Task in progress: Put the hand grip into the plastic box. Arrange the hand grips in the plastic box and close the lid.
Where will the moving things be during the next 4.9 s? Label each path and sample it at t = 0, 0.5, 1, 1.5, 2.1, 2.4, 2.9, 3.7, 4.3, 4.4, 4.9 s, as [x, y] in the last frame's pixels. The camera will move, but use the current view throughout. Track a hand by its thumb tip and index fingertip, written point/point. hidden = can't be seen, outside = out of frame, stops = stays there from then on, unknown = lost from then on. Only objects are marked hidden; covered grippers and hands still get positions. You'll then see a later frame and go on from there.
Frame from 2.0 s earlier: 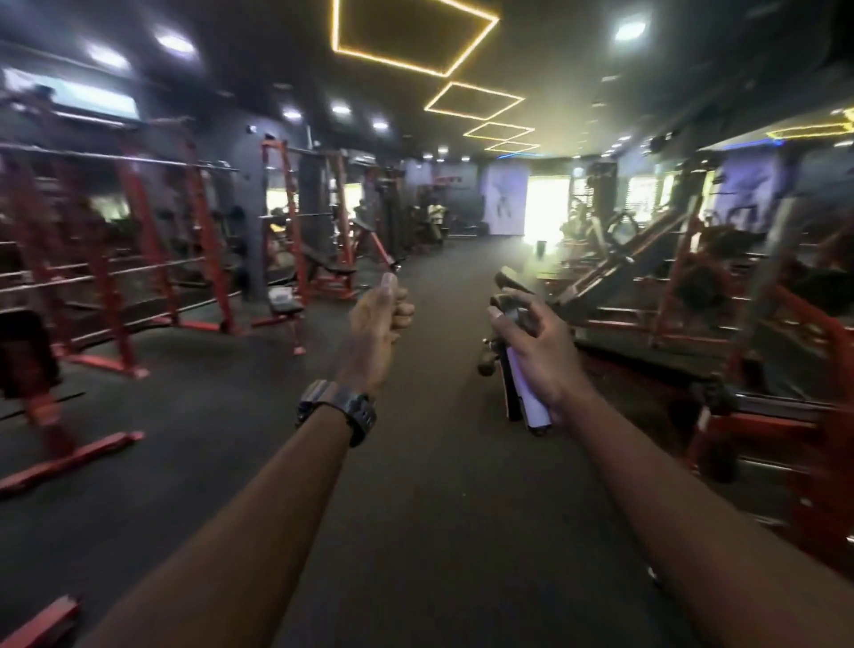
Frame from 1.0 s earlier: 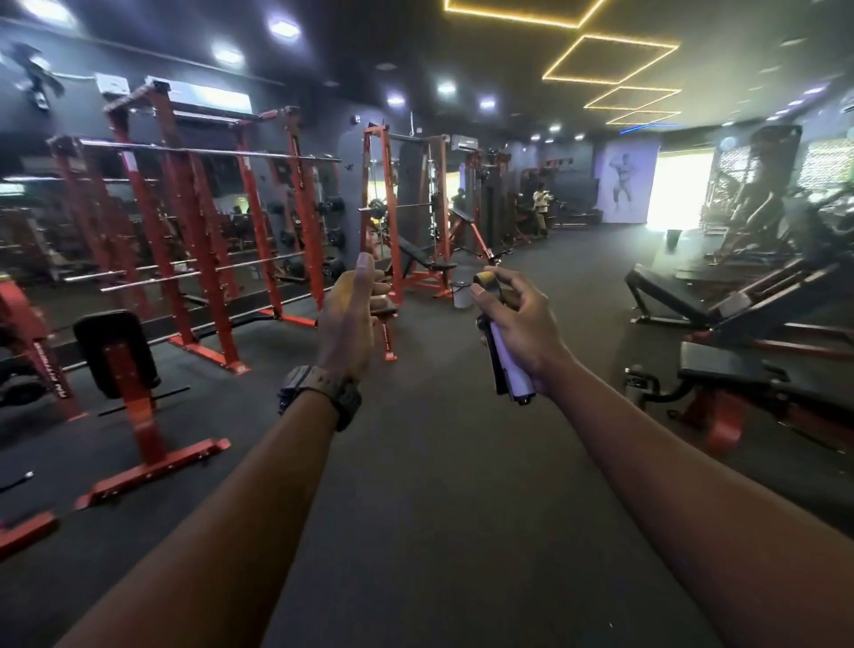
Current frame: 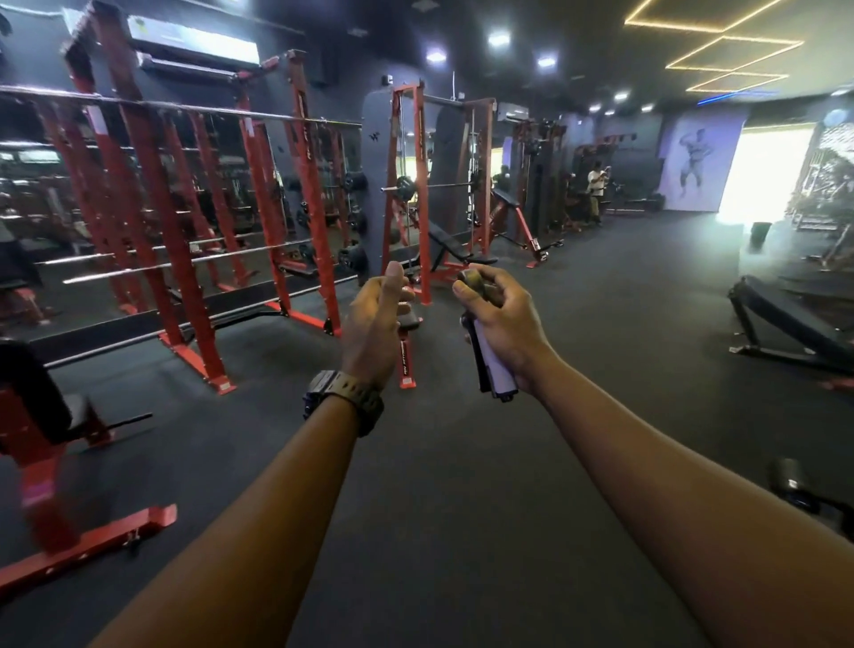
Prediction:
black hand grip with grey handles: [488, 341] [464, 273] [441, 256] [440, 245] [432, 240] [427, 241] [415, 248] [395, 277] [392, 297] stops
left hand: [392, 266]/[413, 285] [413, 227]/[421, 240] [407, 217]/[413, 227] [415, 216]/[418, 223] [410, 217]/[413, 223] [411, 220]/[412, 226] [399, 231]/[400, 237] [385, 259]/[387, 265] [382, 277]/[383, 283] stops
right hand: [452, 284]/[462, 272] [446, 242]/[447, 236] [427, 229]/[430, 226] [431, 226]/[433, 224] [423, 226]/[424, 225] [420, 227]/[420, 227] [407, 237]/[406, 237] [389, 272]/[387, 273] [389, 295]/[384, 293] [386, 289]/[383, 289] [392, 292]/[389, 293]

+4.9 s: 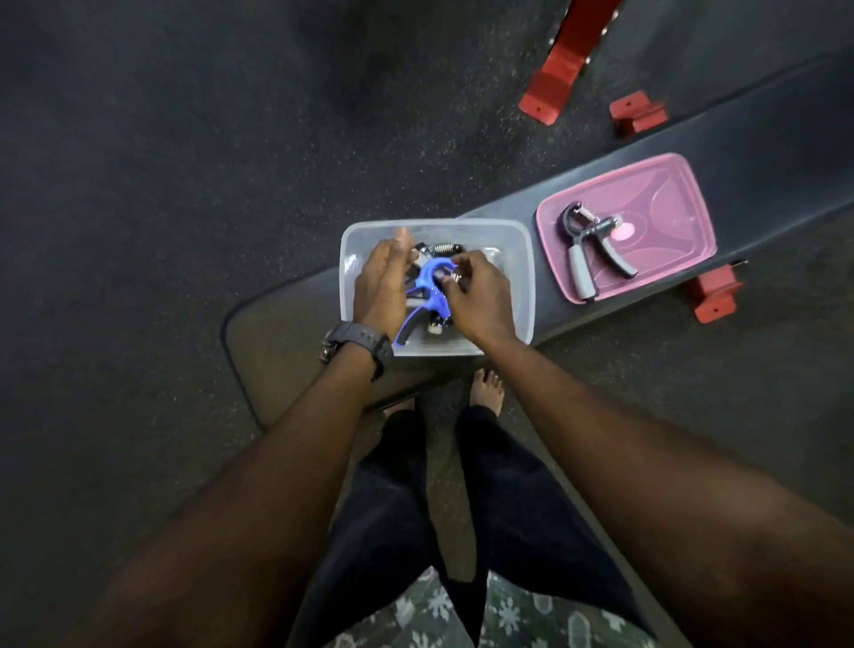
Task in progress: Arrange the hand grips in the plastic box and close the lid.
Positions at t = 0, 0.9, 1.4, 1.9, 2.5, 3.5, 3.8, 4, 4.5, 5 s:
blue hand grip: [427, 297] [436, 282] [283, 353] [309, 350] [303, 355] stops
black hand grip with grey handles: [434, 255] [434, 255] [434, 255] [434, 255] [436, 259] [407, 274] [405, 272] [401, 273] [404, 277] [412, 276]
black hand grip with dark handles: [447, 305] [447, 305] [447, 305] [447, 305] [455, 302] [448, 277] [447, 276] [454, 279] [466, 277] [467, 275]
left hand: [405, 229]/[424, 254] [435, 310]/[422, 251] [296, 376]/[254, 339] [324, 364]/[273, 345] [446, 301]/[446, 265] [431, 293]/[390, 234] [431, 292]/[375, 234] [429, 292]/[376, 236] [419, 297]/[380, 251] [433, 271]/[410, 248]
right hand: [450, 279]/[452, 264] [450, 254]/[443, 247] [335, 277]/[341, 278] [427, 274]/[428, 277] [466, 301]/[474, 288] [461, 279]/[463, 277] [423, 300]/[448, 307] [472, 297]/[484, 283] [494, 278]/[488, 259] [464, 303]/[470, 272]

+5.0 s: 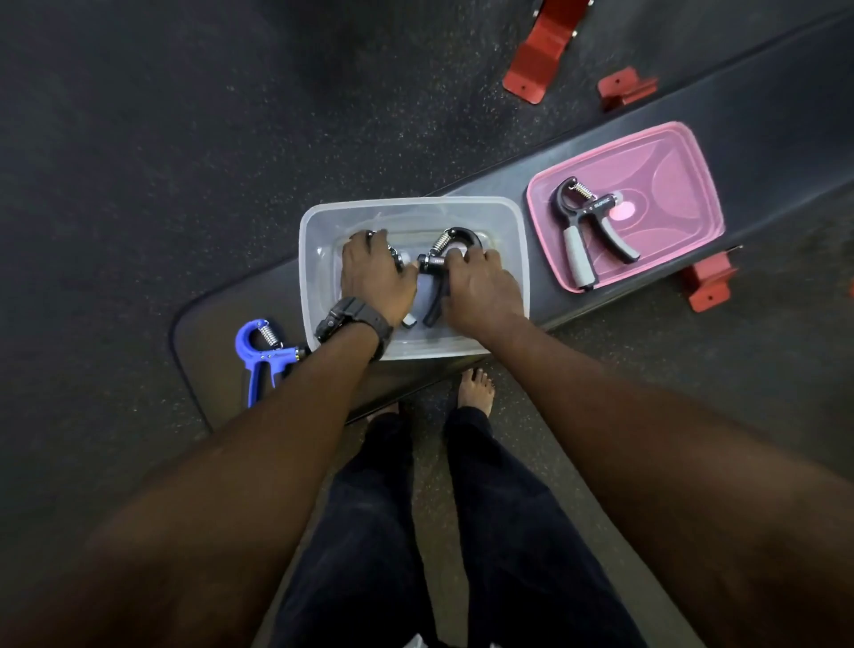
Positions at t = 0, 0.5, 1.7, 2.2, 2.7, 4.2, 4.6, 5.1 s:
black hand grip with grey handles: [588, 224] [597, 219] [496, 170] [382, 275] [366, 274] [374, 275] stops
blue hand grip: [266, 358] [266, 358] [266, 358] [266, 358] [266, 358] [322, 271] [445, 268] [441, 261]
black hand grip with grey handles: [387, 267] [373, 279] stops
left hand: [410, 261]/[383, 235] [616, 199]/[626, 197] [453, 202]/[474, 169] [357, 289]/[357, 284] [322, 271]/[327, 261] [296, 320]/[298, 297] [426, 294]/[426, 272] [433, 300]/[437, 280]
right hand: [447, 297]/[453, 260] [646, 208]/[647, 202] [518, 187]/[516, 177] [391, 294]/[392, 291] [367, 272]/[368, 275] [348, 333]/[346, 313] [476, 310]/[468, 291] [470, 291]/[463, 279]

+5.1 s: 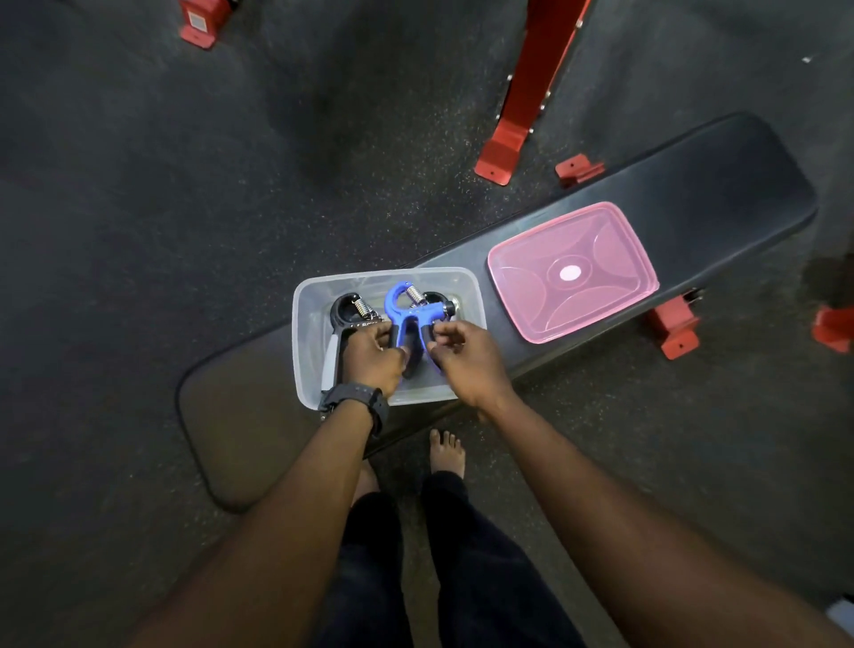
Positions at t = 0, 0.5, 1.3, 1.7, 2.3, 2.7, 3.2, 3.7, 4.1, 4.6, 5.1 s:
blue hand grip: [414, 319] [401, 322] [426, 318] [430, 320] stops
pink plastic lid: [571, 273] [571, 273] [571, 273] [571, 273] [571, 273] [566, 271] [575, 249] [404, 295] [371, 299] [391, 315] [392, 330]
left hand: [406, 352]/[410, 335] [412, 351]/[417, 333] [423, 342]/[415, 349] [425, 344]/[405, 349] [556, 285]/[546, 271] [532, 300]/[503, 292] [524, 260]/[502, 249] [282, 300]/[285, 306] [173, 267]/[261, 289] [293, 377]/[291, 331] [313, 358]/[293, 348]
right hand: [437, 343]/[432, 333] [402, 331]/[403, 341] [454, 328]/[454, 317] [453, 335]/[453, 325] [632, 266]/[637, 266] [642, 250]/[646, 243] [658, 230]/[653, 227] [521, 274]/[514, 267] [488, 278]/[476, 283] [482, 341]/[493, 317] [479, 332]/[485, 320]

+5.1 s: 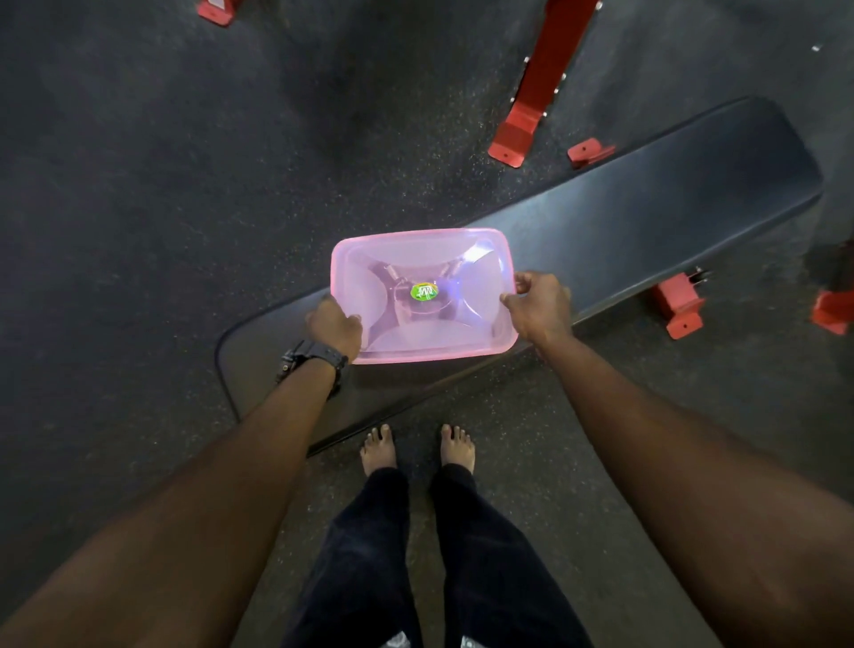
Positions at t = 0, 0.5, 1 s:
left hand: [353, 315]/[332, 308] [373, 313]/[339, 295] [354, 335]/[334, 308]

